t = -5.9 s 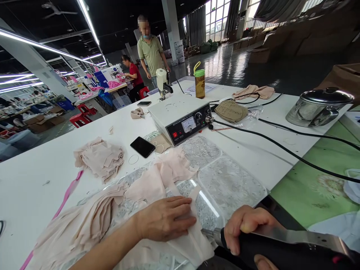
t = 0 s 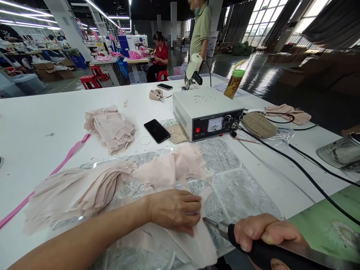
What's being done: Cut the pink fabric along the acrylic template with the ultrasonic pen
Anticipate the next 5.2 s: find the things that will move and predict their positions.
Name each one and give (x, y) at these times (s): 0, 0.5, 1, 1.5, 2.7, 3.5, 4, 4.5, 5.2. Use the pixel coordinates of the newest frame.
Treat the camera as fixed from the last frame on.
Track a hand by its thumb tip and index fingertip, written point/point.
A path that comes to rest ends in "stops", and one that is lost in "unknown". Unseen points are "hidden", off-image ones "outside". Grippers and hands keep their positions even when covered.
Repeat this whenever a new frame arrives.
black ultrasonic cutting pen with metal tip: hidden (275, 244) (275, 241) (273, 235) (289, 232) (283, 230) (284, 230) (276, 224) (276, 224)
pale pink fabric piece: (198, 236) (198, 235) (199, 235) (198, 234) (198, 230) (195, 226) (195, 224) (191, 229) (201, 246)
left hand: (197, 236)/(197, 218) (196, 236)/(196, 218) (196, 235)/(197, 218) (196, 234)/(197, 219) (186, 222)/(186, 215) (183, 211)/(186, 216) (183, 208)/(193, 209) (182, 207)/(194, 213) (202, 233)/(199, 215)

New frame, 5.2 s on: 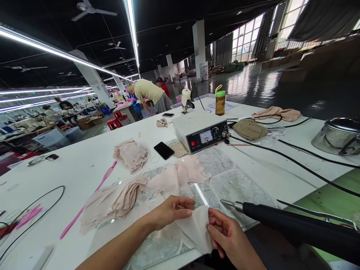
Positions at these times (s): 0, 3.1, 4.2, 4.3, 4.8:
pale pink fabric piece: (198, 227) (200, 213) (199, 221) stops
left hand: (195, 213)/(197, 206) (193, 205)/(190, 180) (196, 214)/(189, 184) stops
right hand: (204, 222)/(197, 215) (213, 219)/(209, 217) (206, 217)/(206, 222) stops

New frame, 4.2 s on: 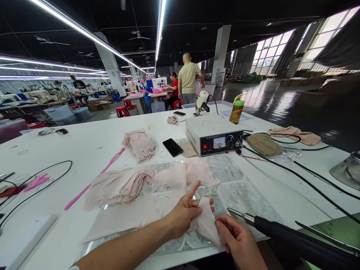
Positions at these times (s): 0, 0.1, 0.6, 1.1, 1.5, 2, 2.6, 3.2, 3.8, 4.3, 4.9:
left hand: (208, 214)/(197, 184) (208, 214)/(198, 184) (208, 217)/(198, 183) (201, 221)/(198, 184) (199, 221)/(200, 185) (198, 224)/(200, 185) (205, 219)/(201, 185) (205, 218)/(203, 184) (203, 217)/(200, 184) stops
right hand: (215, 219)/(211, 225) (215, 219)/(211, 224) (215, 217)/(211, 223) (215, 218)/(212, 225) (216, 220)/(214, 226) (217, 221)/(214, 225) (217, 221)/(214, 226) (217, 220)/(213, 225) (219, 221)/(214, 226) (221, 230)/(216, 228) (224, 231)/(217, 226)

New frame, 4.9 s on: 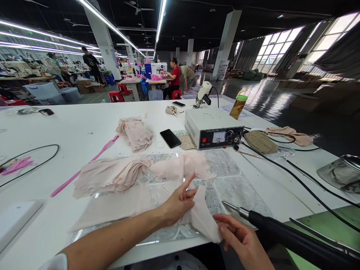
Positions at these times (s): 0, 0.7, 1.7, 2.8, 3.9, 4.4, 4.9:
pale pink fabric piece: (202, 214) (203, 219) (202, 222) (203, 224) (201, 225) stops
left hand: (200, 207)/(193, 174) (201, 212)/(199, 176) (201, 213)/(199, 177) (199, 215)/(204, 218) (193, 215)/(198, 218) stops
right hand: (219, 223)/(211, 217) (209, 213)/(206, 222) (207, 213)/(208, 223) (204, 212)/(203, 216) (202, 213)/(203, 220) (200, 211)/(203, 220) (201, 214)/(206, 221)

